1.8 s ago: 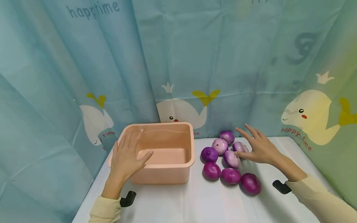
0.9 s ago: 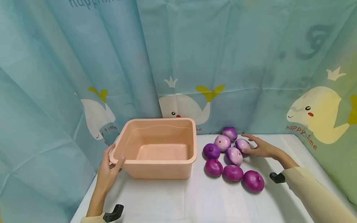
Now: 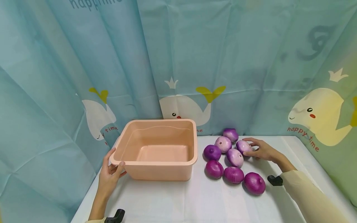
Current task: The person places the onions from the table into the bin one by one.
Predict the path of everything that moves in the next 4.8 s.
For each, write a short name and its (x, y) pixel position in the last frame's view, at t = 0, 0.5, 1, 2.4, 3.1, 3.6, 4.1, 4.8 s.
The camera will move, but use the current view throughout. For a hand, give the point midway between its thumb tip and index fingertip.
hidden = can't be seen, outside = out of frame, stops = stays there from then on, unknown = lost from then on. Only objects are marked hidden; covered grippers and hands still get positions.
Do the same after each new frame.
purple and white onion: (244, 147) (244, 148) (244, 139) (225, 117) (186, 121) (165, 128) (157, 133) (175, 149)
right hand: (244, 148) (244, 148) (243, 140) (223, 120) (183, 123) (164, 130) (156, 134) (156, 133)

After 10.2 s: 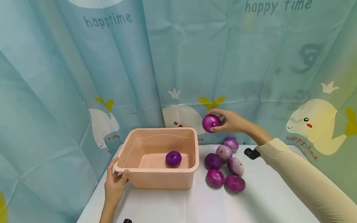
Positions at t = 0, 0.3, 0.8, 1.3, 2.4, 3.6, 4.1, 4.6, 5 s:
large magenta onion: (211, 123) (190, 125) (165, 135) (160, 140) (149, 168) stops
right hand: (209, 124) (187, 125) (162, 137) (156, 141) (177, 131) (229, 144) (232, 145) stops

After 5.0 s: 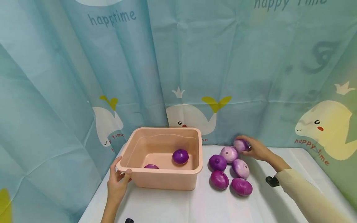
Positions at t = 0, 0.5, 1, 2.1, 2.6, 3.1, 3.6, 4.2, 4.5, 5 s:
purple and white onion: (242, 146) (242, 132) (239, 118) (192, 125) (168, 137) (164, 144) (166, 164) stops
right hand: (239, 147) (241, 133) (241, 119) (191, 125) (165, 138) (161, 145) (164, 139) (187, 139) (198, 139) (212, 144)

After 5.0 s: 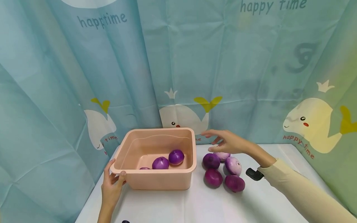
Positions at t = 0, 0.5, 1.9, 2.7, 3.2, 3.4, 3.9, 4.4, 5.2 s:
pale lilac onion: (233, 166) (233, 166) (233, 165) (236, 160) (237, 140) (236, 133) (236, 124) (234, 120) (205, 119)
right hand: (204, 143) (222, 152) (232, 165) (234, 160) (234, 141) (235, 134) (234, 125) (232, 121) (202, 120)

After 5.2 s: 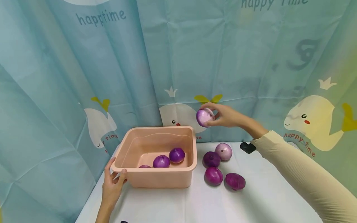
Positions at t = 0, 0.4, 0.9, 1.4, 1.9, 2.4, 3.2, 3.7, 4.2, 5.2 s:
pale lilac onion: (205, 117) (181, 123) (166, 132) (166, 140) (148, 154) stops
right hand: (203, 118) (179, 123) (163, 134) (160, 134) (163, 129) (179, 130) (225, 154) (236, 174) (234, 180) (234, 178)

